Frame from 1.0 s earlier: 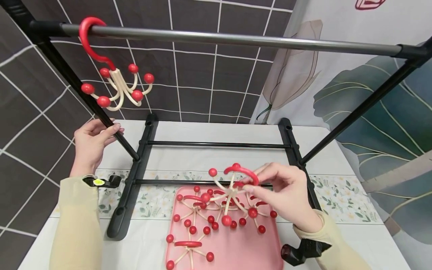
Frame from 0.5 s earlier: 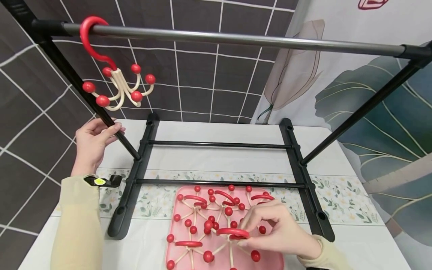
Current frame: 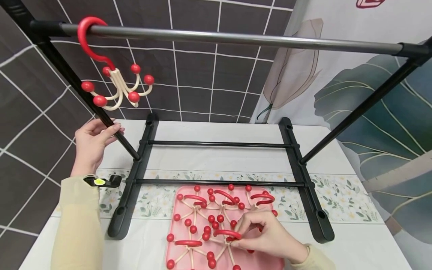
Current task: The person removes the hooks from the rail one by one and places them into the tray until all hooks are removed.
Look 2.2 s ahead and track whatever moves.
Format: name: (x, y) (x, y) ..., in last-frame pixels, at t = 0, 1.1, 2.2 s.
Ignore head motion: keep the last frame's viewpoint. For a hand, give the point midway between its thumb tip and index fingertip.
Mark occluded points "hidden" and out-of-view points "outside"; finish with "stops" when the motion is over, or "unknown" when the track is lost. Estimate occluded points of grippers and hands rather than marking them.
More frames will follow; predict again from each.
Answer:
right hand: (239, 243) (236, 247) (228, 108)

